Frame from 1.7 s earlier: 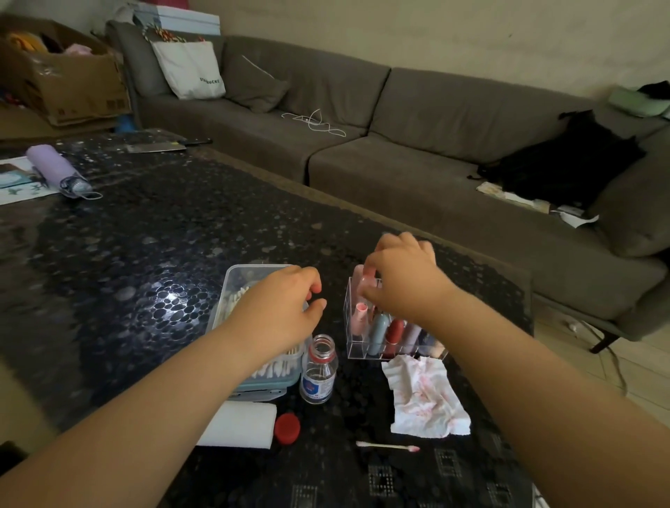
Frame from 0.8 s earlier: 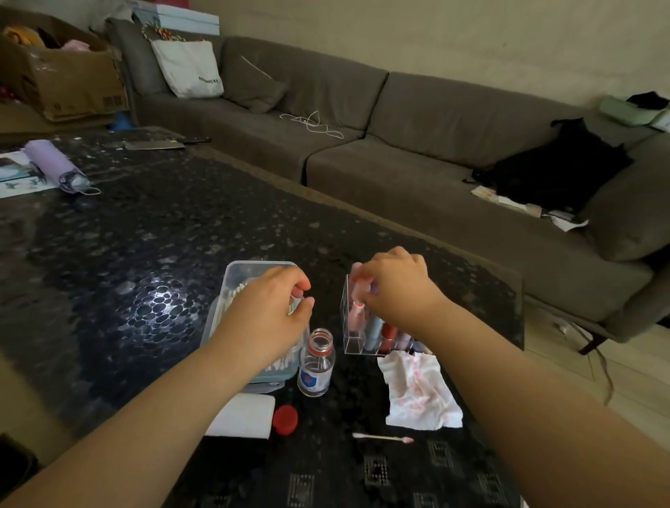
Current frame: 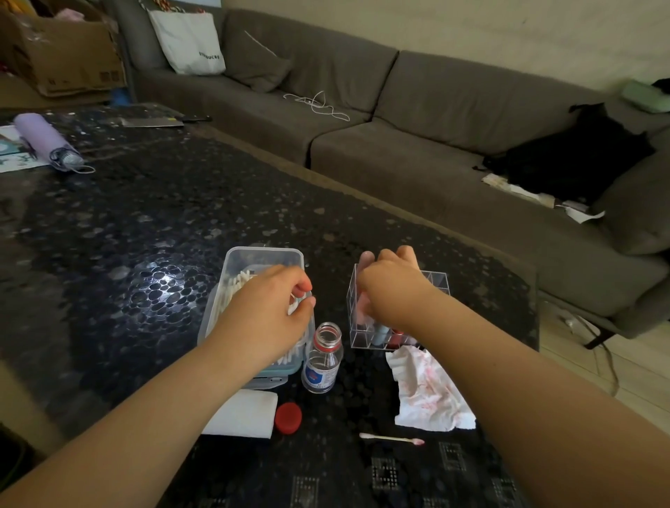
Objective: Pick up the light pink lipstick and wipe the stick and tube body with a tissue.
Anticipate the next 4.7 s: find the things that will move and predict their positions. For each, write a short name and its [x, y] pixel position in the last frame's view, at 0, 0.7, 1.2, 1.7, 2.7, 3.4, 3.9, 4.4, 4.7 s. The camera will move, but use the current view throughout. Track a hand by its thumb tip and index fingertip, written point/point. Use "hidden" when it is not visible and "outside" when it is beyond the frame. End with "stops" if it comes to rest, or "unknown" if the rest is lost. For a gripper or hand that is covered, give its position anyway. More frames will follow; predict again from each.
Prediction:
light pink lipstick: [362, 311] [362, 311] [362, 311] [362, 311] [364, 309] [365, 306] [367, 298] [383, 311] [386, 418]
translucent pink lipstick cap: [377, 287] [382, 292] [372, 399] [372, 397] [372, 397] [372, 397] [372, 397] [372, 397] hidden
left hand: [313, 295]/[315, 285] [304, 297]/[307, 286] [305, 325]/[307, 315] [308, 305]/[311, 295] [312, 293]/[320, 290] [335, 293]/[362, 286] [349, 296]/[359, 288] [332, 296]/[345, 278] [397, 450]/[376, 382]
right hand: [365, 298]/[363, 283] [374, 288]/[365, 287] [366, 398]/[371, 388] [356, 293]/[364, 271] [357, 293]/[361, 280] [357, 292]/[367, 296] [358, 281]/[364, 276] [381, 297]/[381, 288] [387, 404]/[388, 403]

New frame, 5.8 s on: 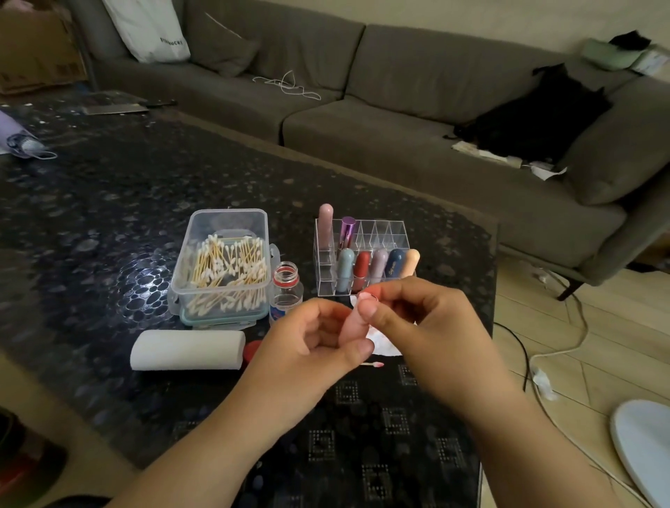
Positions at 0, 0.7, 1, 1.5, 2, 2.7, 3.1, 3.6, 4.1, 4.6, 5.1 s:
light pink lipstick: [355, 324] [351, 319] [350, 310] [355, 303] [333, 287] [345, 292] [354, 293] [361, 299] stops
pink-stained white tissue: [382, 340] [382, 340] [382, 340] [382, 340] [382, 340] [387, 304] [388, 306] [394, 322] [374, 306] [379, 307] [367, 305]
left hand: [375, 337]/[366, 320] [340, 303]/[369, 329] [337, 286]/[374, 316] [348, 321]/[364, 317] [328, 310]/[339, 301] [345, 315]/[349, 303] [354, 316]/[359, 305] [364, 323]/[369, 309] [362, 315]/[371, 308] [362, 320]/[372, 313] [376, 312]/[378, 315]
right hand: [355, 308]/[352, 299] [362, 305]/[348, 294] [357, 302]/[344, 298] [358, 300]/[344, 297] [407, 303]/[413, 279] [398, 302]/[400, 315] [386, 315]/[392, 318] [376, 314]/[371, 308] [365, 301]/[357, 307] [387, 289]/[361, 291] [372, 301]/[347, 288]

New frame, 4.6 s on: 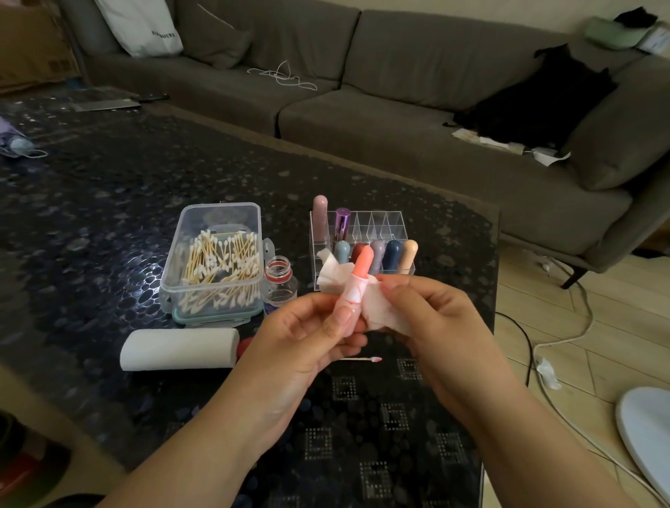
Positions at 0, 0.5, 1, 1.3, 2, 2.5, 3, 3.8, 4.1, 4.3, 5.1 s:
light pink lipstick: [355, 290] [356, 289] [355, 284] [352, 285] [361, 277] [360, 277] [359, 276] [363, 273] stops
pink-stained white tissue: [373, 301] [358, 297] [346, 288] stops
left hand: [355, 316]/[366, 308] [368, 307]/[371, 309] [363, 314]/[367, 309] [364, 329]/[359, 307] [352, 303]/[367, 299] [369, 325]/[358, 300] [376, 325]/[359, 305] [373, 322]/[354, 309] [338, 302]/[369, 301] [349, 307]/[365, 299] [360, 320]/[360, 292]
right hand: [382, 282]/[354, 284] [365, 295]/[339, 282] [356, 291]/[328, 287] [356, 295]/[328, 286] [364, 286]/[335, 279] [361, 289]/[333, 280] [355, 286]/[331, 277] [360, 284]/[333, 275] [360, 285]/[334, 277] [357, 278]/[334, 273] [364, 287]/[335, 273]

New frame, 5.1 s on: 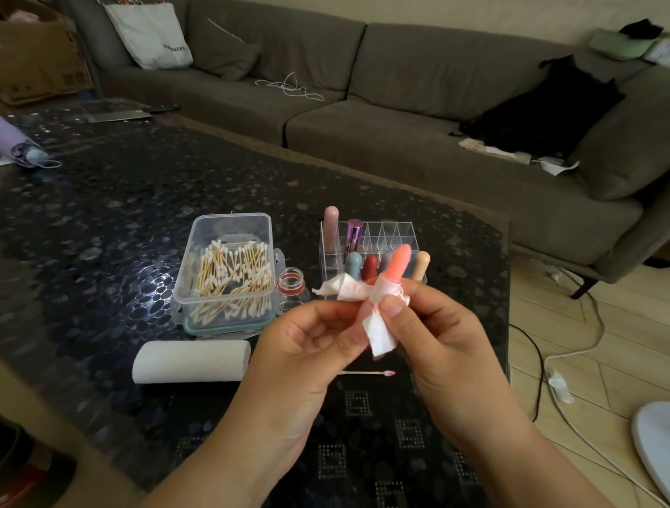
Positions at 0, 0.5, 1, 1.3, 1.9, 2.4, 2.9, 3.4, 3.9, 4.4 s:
light pink lipstick: [385, 287] [384, 288] [379, 288] [384, 289] [363, 290] [347, 316] [317, 325] [340, 337] [368, 344] [370, 345]
translucent pink lipstick cap: hidden hidden hidden hidden hidden [346, 342] [346, 342] [376, 328] [407, 341] [411, 344]
pink-stained white tissue: [373, 306] [371, 306] [364, 295] [391, 306] [406, 309] [407, 337] [405, 331] [402, 326] stops
left hand: [380, 337]/[379, 307] [376, 310]/[388, 305] [380, 333]/[364, 315] [387, 335]/[373, 315] [369, 317]/[367, 300] [354, 332]/[349, 317] [331, 326]/[324, 332] [350, 330]/[339, 339] [368, 333]/[358, 347] [366, 368]/[355, 350]
right hand: [383, 302]/[354, 288] [385, 302]/[352, 287] [378, 301]/[348, 301] [393, 301]/[363, 307] [408, 305]/[405, 300] [397, 326]/[402, 322] [341, 325]/[348, 293] [368, 314]/[365, 300] [395, 331]/[392, 325] [400, 345]/[405, 336]

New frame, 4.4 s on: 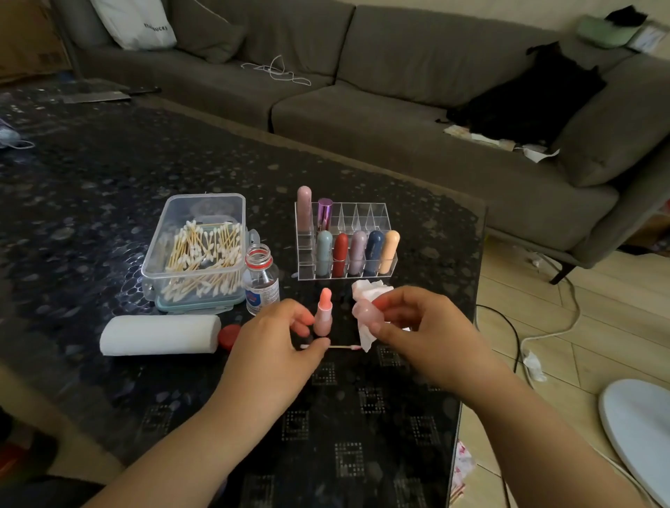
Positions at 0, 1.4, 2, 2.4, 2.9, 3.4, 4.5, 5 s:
translucent pink lipstick cap: [367, 313] [330, 340] [337, 358] [343, 350] [341, 352] [342, 352] [286, 343] [276, 342]
pink-stained white tissue: [370, 297] [364, 354] [355, 368] [349, 350] [346, 352] [344, 356] [363, 295] [353, 304]
pink-tipped cotton swab: [336, 347] [336, 347] [336, 347] [336, 347] [336, 347] [336, 347] [336, 347] [322, 345]
left hand: [331, 339]/[319, 322] [347, 359]/[352, 325] [353, 391]/[355, 353] [343, 337]/[347, 352] [343, 332]/[346, 351] [341, 334]/[349, 347] [291, 353]/[300, 333] [282, 348]/[287, 331]
right hand: [361, 316]/[366, 308] [360, 346]/[365, 345] [348, 358]/[348, 356] [349, 353]/[356, 356] [346, 355]/[353, 358] [347, 356]/[353, 359] [381, 305]/[368, 296] [332, 339]/[332, 334]

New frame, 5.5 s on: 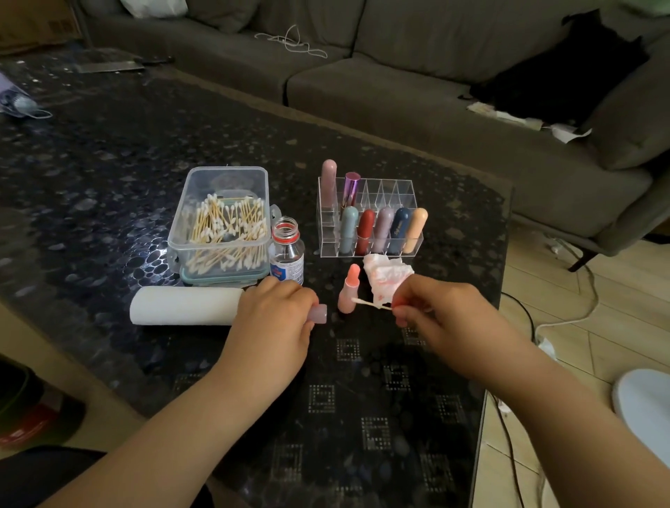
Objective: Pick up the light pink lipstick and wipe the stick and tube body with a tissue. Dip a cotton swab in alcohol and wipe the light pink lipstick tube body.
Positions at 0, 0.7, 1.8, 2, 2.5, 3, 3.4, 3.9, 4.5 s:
light pink lipstick: [349, 290] [349, 290] [365, 234] [367, 237] [373, 241] [372, 238] [376, 237] [372, 236] [362, 233]
pink-tipped cotton swab: [378, 306] [399, 310] [436, 234] [429, 233] [432, 236] [428, 233] [434, 230] [425, 230] [406, 243]
left hand: [308, 336]/[313, 320] [367, 301]/[343, 291] [376, 279]/[375, 252] [377, 284]/[376, 254] [382, 285]/[386, 254] [380, 285]/[385, 253] [379, 289]/[388, 249] [396, 279]/[378, 265] [374, 274]/[357, 261]
right hand: [390, 308]/[385, 310] [411, 308]/[394, 306] [437, 254]/[430, 251] [428, 250]/[424, 241] [432, 249]/[423, 246] [428, 243]/[422, 246] [436, 240]/[431, 237] [425, 241]/[421, 247] [404, 255]/[404, 261]

